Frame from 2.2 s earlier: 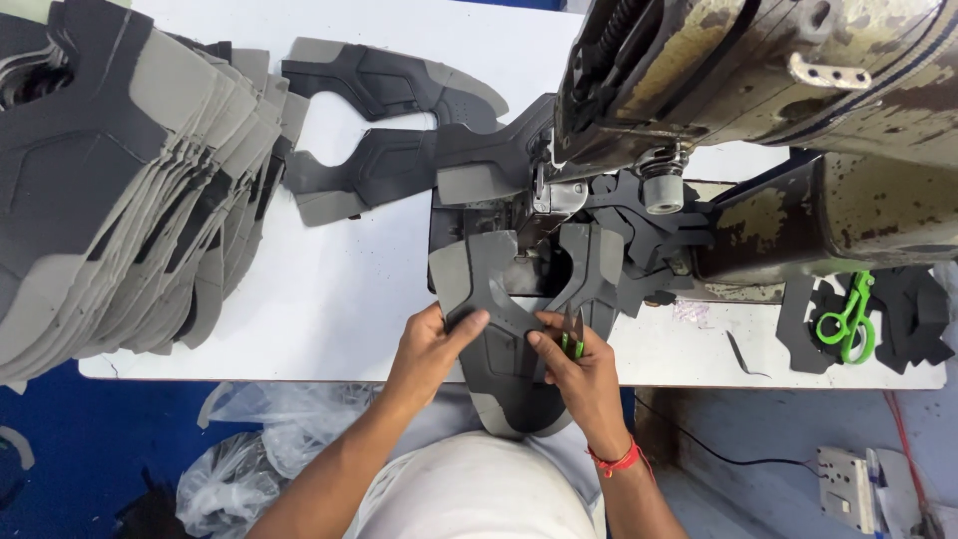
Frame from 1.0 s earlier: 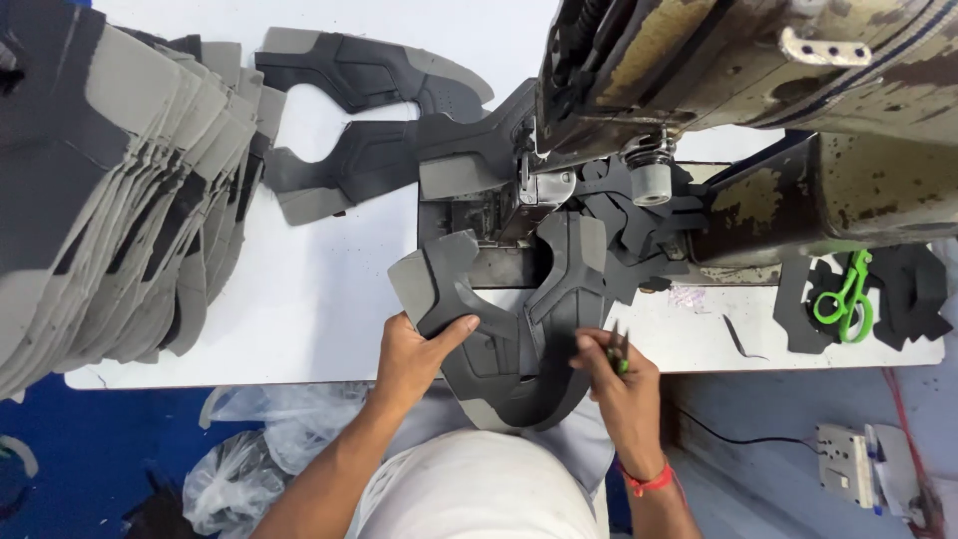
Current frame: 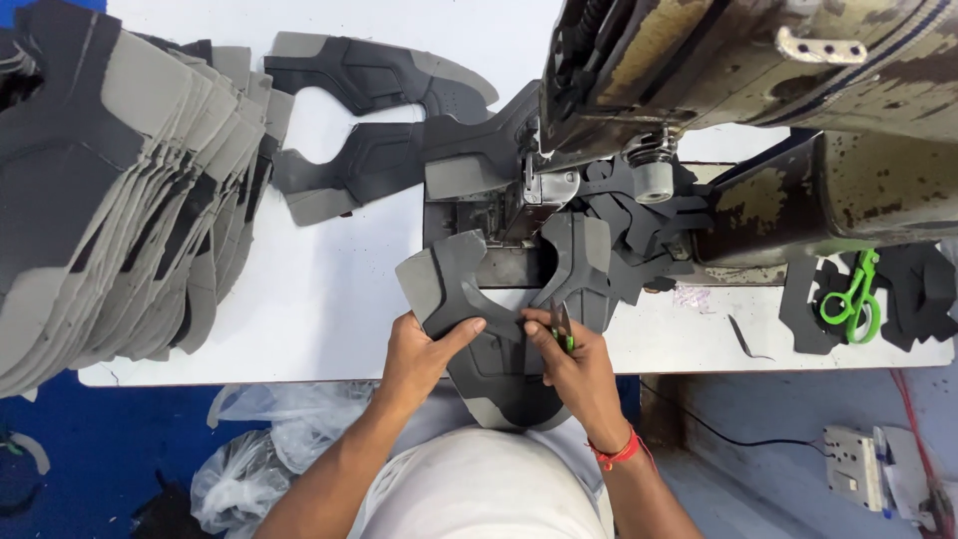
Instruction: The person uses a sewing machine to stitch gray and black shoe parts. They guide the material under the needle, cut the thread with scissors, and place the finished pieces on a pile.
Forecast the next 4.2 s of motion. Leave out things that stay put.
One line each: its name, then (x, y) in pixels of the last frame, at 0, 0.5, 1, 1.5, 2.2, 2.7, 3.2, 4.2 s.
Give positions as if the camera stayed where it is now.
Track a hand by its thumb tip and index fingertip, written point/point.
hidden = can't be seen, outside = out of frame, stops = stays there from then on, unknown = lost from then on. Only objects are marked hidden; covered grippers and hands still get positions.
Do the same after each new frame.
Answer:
green thread snips: (564, 332) (651, 328) (568, 331) (596, 350) (633, 383) (633, 385) (634, 364) (641, 324)
gray and black shoe upper: (509, 329) (514, 331) (511, 333) (530, 333) (554, 345) (556, 342) (558, 332) (550, 296)
left hand: (479, 325)/(473, 313) (480, 324)/(472, 312) (484, 329)/(476, 316) (514, 348)/(507, 327) (524, 333)/(515, 314) (527, 308)/(513, 306) (530, 271)/(530, 246) (536, 202)/(534, 195)
right hand: (529, 328)/(522, 317) (614, 315)/(604, 305) (534, 333)/(521, 322) (552, 352)/(551, 337) (583, 377)/(586, 356) (583, 376)/(587, 355) (587, 358)/(588, 338) (585, 319)/(588, 302)

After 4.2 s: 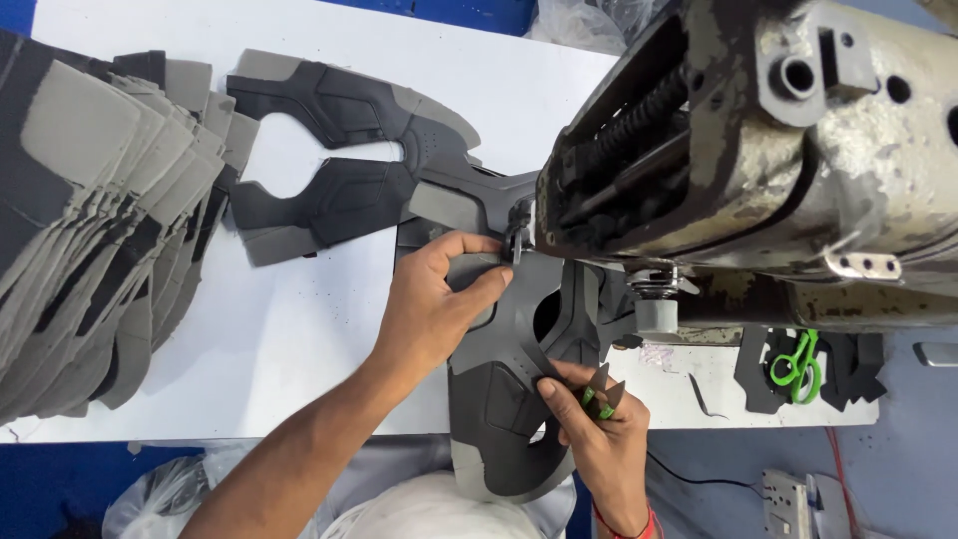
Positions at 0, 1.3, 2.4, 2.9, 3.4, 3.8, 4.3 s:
green thread snips: (602, 397) (612, 327) (577, 313) (573, 316) (579, 305) (593, 371) (667, 392)
gray and black shoe upper: (513, 367) (525, 342) (471, 328) (457, 330) (465, 314) (474, 319) (531, 308)
left hand: (506, 275)/(504, 263) (504, 273)/(492, 228) (512, 287)/(483, 240) (508, 289)/(487, 230) (508, 281)/(504, 204) (506, 265)/(509, 203) (505, 259)/(478, 212)
right hand: (546, 387)/(550, 367) (559, 326)/(557, 317) (534, 309)/(535, 305) (522, 313)/(543, 285) (533, 288)/(551, 273) (561, 355)/(571, 335) (615, 370)/(644, 335)

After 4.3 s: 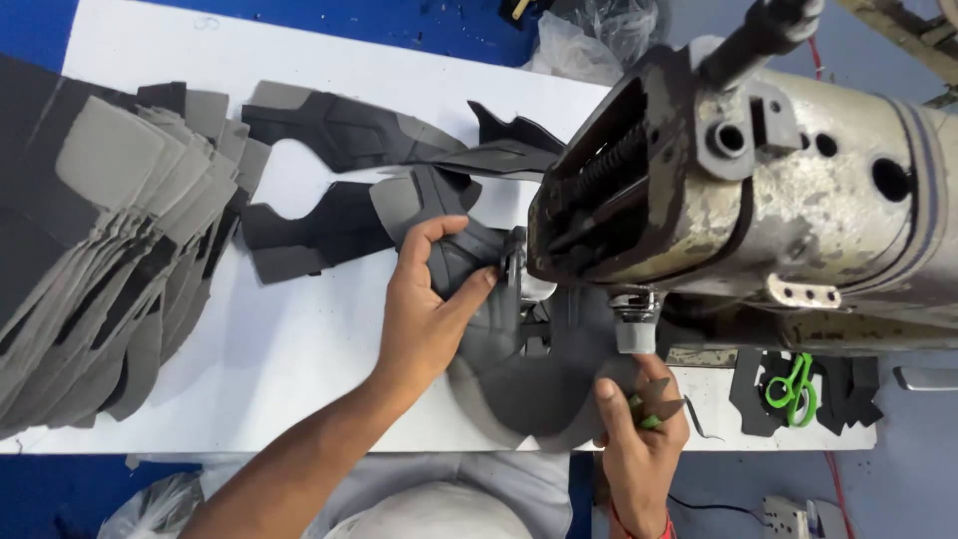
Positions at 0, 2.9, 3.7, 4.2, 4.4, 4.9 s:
green thread snips: (651, 409) hidden (412, 345) (448, 324) (440, 315) (440, 320)
gray and black shoe upper: (516, 322) (536, 370) stops
gray and black shoe upper: (494, 151) (388, 229) (285, 119) (393, 86) (383, 94) (391, 93)
left hand: (492, 274)/(468, 229) (419, 234)/(364, 284) (322, 270)/(242, 266) (403, 239)/(344, 204) (404, 251)/(349, 217) (403, 260)/(358, 224)
right hand: (601, 386)/(631, 353) (917, 436)/(901, 399) (375, 357)/(421, 324) (405, 324)/(453, 304) (387, 316)/(441, 288) (406, 326)/(436, 305)

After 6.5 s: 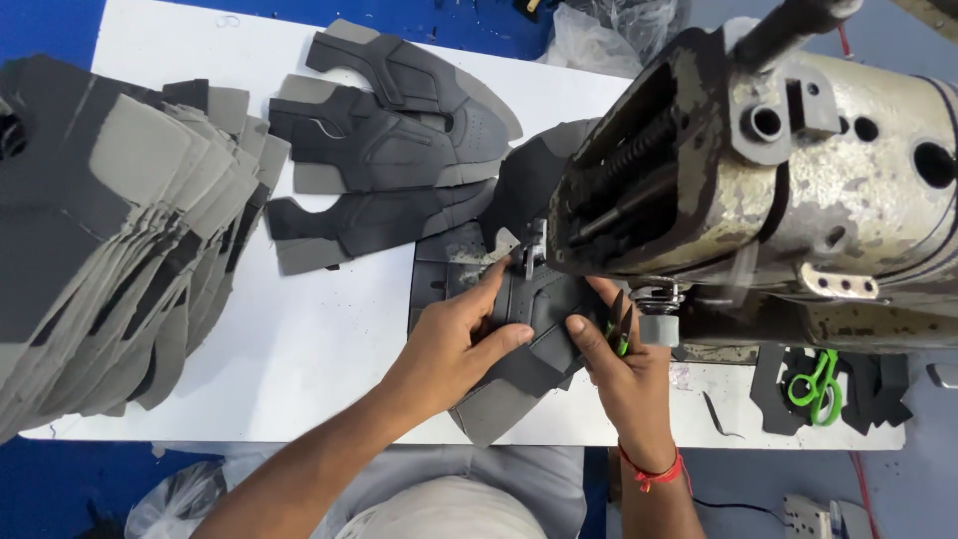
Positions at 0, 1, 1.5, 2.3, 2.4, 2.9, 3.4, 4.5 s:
green thread snips: (618, 329) (622, 316) (617, 307) (622, 304) (621, 301) (615, 312) (620, 303) (595, 320)
gray and black shoe upper: (531, 299) (541, 279) (528, 283) (543, 264) (545, 264) (545, 261) (528, 283) (557, 277)
left hand: (527, 334)/(505, 256) (531, 348)/(499, 232) (513, 317)/(498, 264) (518, 293)/(507, 252) (519, 290)/(513, 251) (521, 302)/(513, 218) (522, 325)/(519, 291) (503, 267)/(493, 274)
right hand: (573, 323)/(587, 278) (579, 295)/(584, 313) (570, 300)/(579, 271) (571, 288)/(575, 288) (572, 286)/(575, 292) (569, 295)/(578, 272) (576, 293)/(577, 276) (561, 303)/(571, 273)

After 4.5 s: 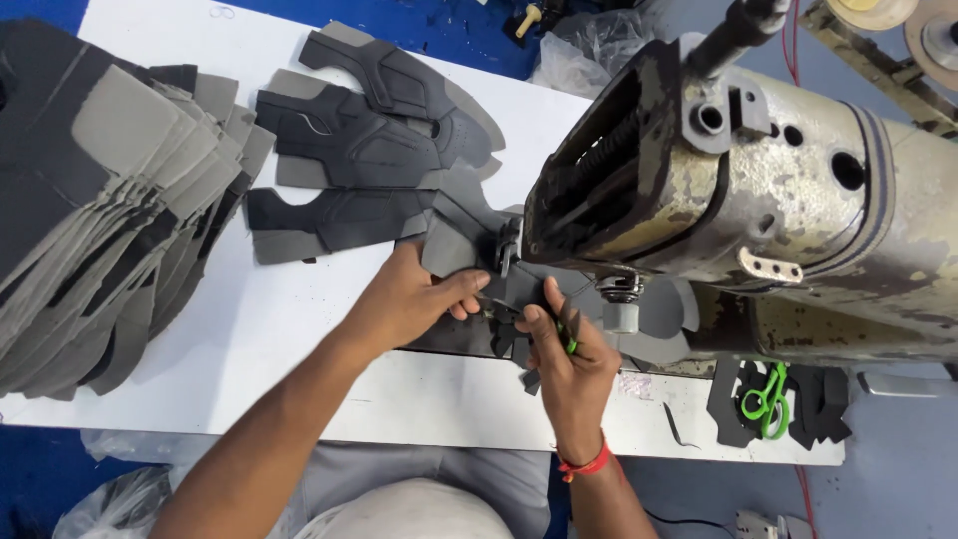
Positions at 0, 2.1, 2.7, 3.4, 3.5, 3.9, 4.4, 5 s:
green thread snips: (566, 329) hidden hidden (623, 365) (572, 394) (530, 411) (523, 419) (449, 466)
gray and black shoe upper: (531, 281) (479, 153) (430, 231) stops
black Y-shaped trim piece: hidden hidden (568, 353) (551, 349) (509, 390) (443, 375) (459, 407) (400, 431)
gray and black shoe upper: (48, 165) (48, 165) (48, 165) (48, 165) (48, 165) (48, 165) (59, 198) (117, 244)
right hand: (535, 312)/(546, 285) (641, 200)/(625, 183) (598, 307)/(598, 299) (573, 350)/(585, 357) (529, 373)/(537, 378) (488, 402)/(483, 391) (489, 422)/(479, 405) (419, 474)/(406, 450)

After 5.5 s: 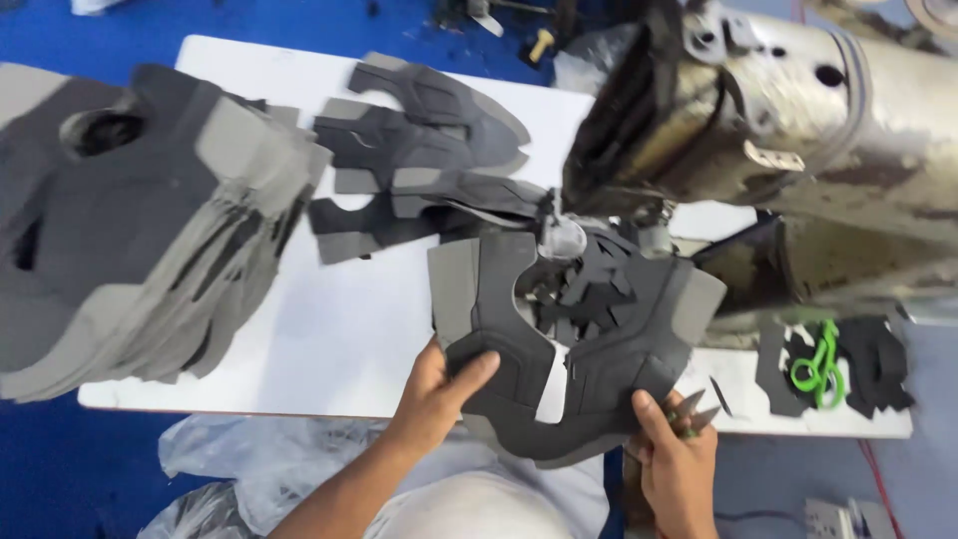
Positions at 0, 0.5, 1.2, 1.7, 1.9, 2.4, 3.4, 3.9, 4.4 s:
green thread snips: (687, 419) (711, 430) (577, 388) (580, 377) (580, 378) (577, 373) (644, 366) (653, 379) (601, 389)
black Y-shaped trim piece: (546, 368) (655, 330) (526, 337) (501, 324) (497, 322) (493, 323) (472, 324) (470, 323) (499, 338)
gray and black shoe upper: (561, 356) (547, 368) (539, 369) (518, 362) (516, 362) (512, 362) (515, 366) (522, 365) (528, 370)
left hand: (494, 363)/(502, 345) (510, 356)/(507, 318) (513, 364)/(508, 342) (477, 337)/(482, 332) (476, 333)/(478, 334) (477, 332)/(478, 333) (488, 352)/(487, 347) (487, 352)/(484, 348) (513, 369)/(508, 363)
right hand: (642, 397)/(641, 394) (669, 397)/(675, 368) (547, 374)/(542, 349) (554, 370)/(544, 344) (552, 376)/(541, 343) (538, 364)/(533, 343) (612, 352)/(622, 336) (608, 368)/(622, 339) (554, 385)/(547, 363)

